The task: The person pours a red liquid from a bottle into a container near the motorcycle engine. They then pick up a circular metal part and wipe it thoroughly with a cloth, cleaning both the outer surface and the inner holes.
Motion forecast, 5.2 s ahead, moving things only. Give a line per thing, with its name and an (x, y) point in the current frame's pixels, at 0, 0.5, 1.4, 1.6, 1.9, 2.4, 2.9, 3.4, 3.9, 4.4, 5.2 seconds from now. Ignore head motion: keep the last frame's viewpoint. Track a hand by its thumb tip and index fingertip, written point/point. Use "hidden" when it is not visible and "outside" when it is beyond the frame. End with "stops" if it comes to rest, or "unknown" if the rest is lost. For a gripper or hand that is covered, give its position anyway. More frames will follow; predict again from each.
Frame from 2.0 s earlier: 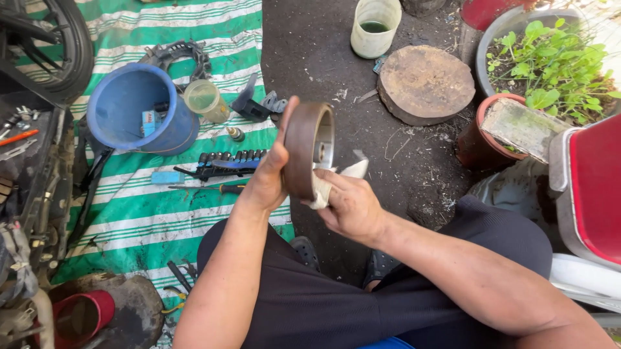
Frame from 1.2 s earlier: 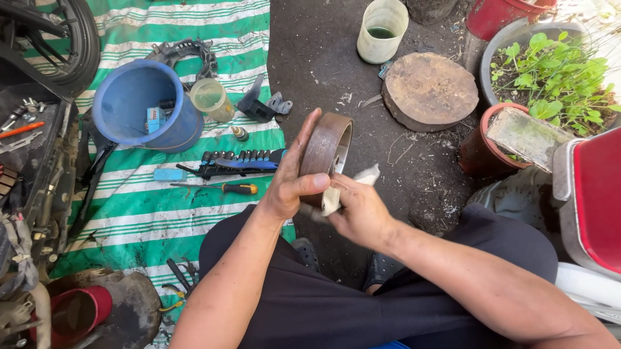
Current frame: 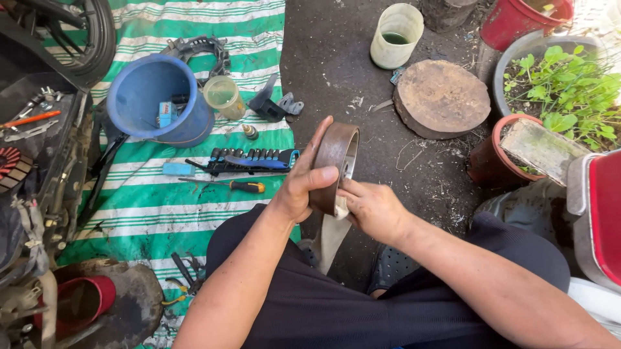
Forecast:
round metal flywheel rotor: (335, 165) (334, 161) (325, 165) (329, 164) (325, 165) (326, 164) (308, 161) (300, 168) (301, 165) (320, 168) (328, 171)
dirty white cloth: (334, 225) (323, 226) (331, 222) (325, 223) (323, 220) (319, 225) (386, 181) (397, 192) (370, 180) (345, 159) (378, 209)
left hand: (331, 175)/(324, 115) (337, 173)/(326, 116) (312, 148)/(309, 120) (324, 155)/(311, 120) (309, 134)/(333, 137) (332, 171)/(313, 114) (285, 165)/(299, 108) (264, 187)/(296, 105) (273, 178)/(297, 106) (306, 169)/(322, 113) (317, 164)/(338, 122)
right hand: (337, 210)/(336, 200) (319, 225)/(324, 206) (327, 212)/(327, 200) (321, 228)/(321, 206) (332, 214)/(335, 208) (322, 223)/(323, 207) (398, 191)/(380, 166) (445, 165)/(396, 151) (370, 179)/(367, 162) (353, 172)/(338, 154) (391, 195)/(364, 184)

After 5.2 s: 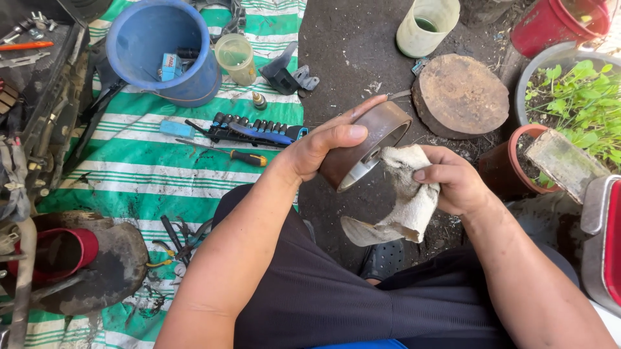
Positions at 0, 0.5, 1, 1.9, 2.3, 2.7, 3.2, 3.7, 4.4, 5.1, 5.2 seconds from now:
round metal flywheel rotor: (366, 145) (360, 139) (366, 142) (361, 142) (360, 150) (344, 124) (331, 112) (350, 134) (358, 141) (355, 141) (352, 140)
dirty white cloth: (406, 194) (417, 146) (381, 200) (358, 184) (380, 205) (392, 168) (403, 156) (344, 190) (376, 140) (352, 179) (354, 171)
left hand: (360, 135)/(382, 95) (363, 121)/(376, 90) (366, 127)/(384, 97) (355, 139)/(374, 90) (354, 154)/(376, 95) (335, 122)/(355, 69) (308, 93)/(339, 80) (349, 126)/(361, 84) (360, 124)/(368, 92) (334, 90)/(372, 97) (324, 88)/(365, 92)
right hand: (422, 181)/(395, 166) (380, 168)/(375, 148) (386, 189)/(377, 187) (367, 183)/(358, 166) (387, 179)/(376, 171) (419, 155)/(398, 157) (434, 139)/(421, 141) (355, 189)/(338, 162) (373, 170)/(375, 162) (350, 185)/(338, 166) (349, 188)/(337, 169)

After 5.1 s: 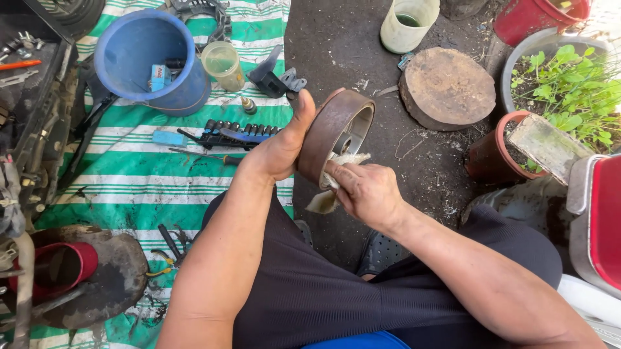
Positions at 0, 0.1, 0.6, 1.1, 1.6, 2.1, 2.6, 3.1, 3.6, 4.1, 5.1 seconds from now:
round metal flywheel rotor: (336, 137) (333, 136) (329, 116) (352, 135) (359, 140) (322, 118) (342, 137) (344, 141) (345, 126) (350, 132) (315, 121)
dirty white cloth: (337, 174) (338, 167) (319, 199) (349, 189) (363, 185) (367, 158) (330, 187) (356, 156) (321, 198) (332, 190) (423, 151)
left hand: (311, 87)/(351, 93) (300, 85)/(344, 88) (342, 156)/(320, 72) (345, 181)/(363, 96) (342, 180)/(368, 108) (304, 136)/(325, 87) (339, 157)/(350, 97) (341, 156)/(354, 107) (334, 108)/(349, 97) (345, 146)/(345, 94) (284, 164)/(315, 56)
right hand: (336, 180)/(322, 162) (334, 184)/(321, 166) (326, 177)/(322, 160) (339, 190)/(345, 179) (372, 166)/(370, 162) (381, 146)/(388, 131) (344, 182)/(346, 174) (342, 189)/(348, 178) (327, 170)/(336, 169) (321, 178)/(335, 171) (435, 144)/(430, 150)

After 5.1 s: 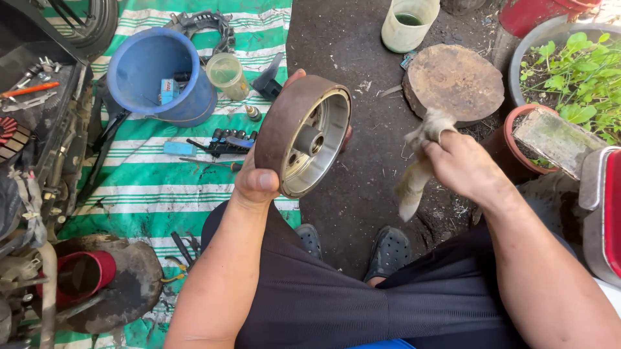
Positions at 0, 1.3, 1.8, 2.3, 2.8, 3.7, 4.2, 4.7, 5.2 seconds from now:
round metal flywheel rotor: (304, 136) (323, 146) (320, 135) (341, 155) (344, 148) (322, 135) (328, 140) (340, 144) (339, 138)
dirty white cloth: (423, 155) (388, 184) (382, 151) (355, 200) (358, 198) (394, 157) (400, 157) (402, 167) (424, 137)
left hand: (273, 181)/(301, 72) (303, 170)/(329, 92) (286, 145)/(313, 115) (333, 177)/(347, 106) (336, 153)/(348, 98) (277, 131)/(313, 103) (265, 117)/(328, 100) (279, 113)/(356, 105) (281, 110)/(357, 104)
right hand: (434, 147)/(430, 154) (416, 174)/(398, 174) (386, 168)/(369, 158) (369, 184)/(360, 173) (354, 191)/(361, 188) (420, 143)/(407, 114) (423, 126)/(403, 115) (417, 127)/(400, 137) (447, 117)/(424, 107)

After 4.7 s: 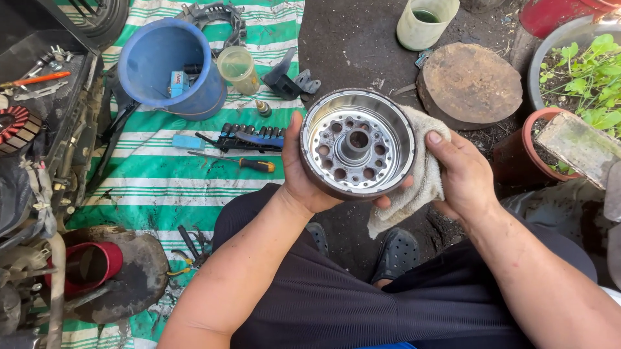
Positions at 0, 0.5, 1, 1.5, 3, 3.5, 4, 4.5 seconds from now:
round metal flywheel rotor: (357, 143) (355, 137) (354, 135) (357, 133) (382, 159) (379, 157) (388, 164) (381, 174)
dirty white cloth: (419, 170) (443, 139) (439, 148) (428, 149) (392, 236) (369, 233) (388, 258) (407, 266)
left hand: (296, 110)/(375, 105) (298, 106)/(376, 103) (300, 105)/(376, 103) (308, 115)/(363, 104) (380, 223)/(392, 108) (375, 210)/(389, 110) (378, 232)/(402, 116) (362, 239)/(390, 123)
right hand: (437, 129)/(419, 139) (469, 119)/(445, 109) (481, 113)/(447, 103) (452, 133)/(424, 108) (393, 230)/(382, 213) (378, 235)/(364, 213) (404, 234)/(388, 220) (430, 216)/(370, 193)

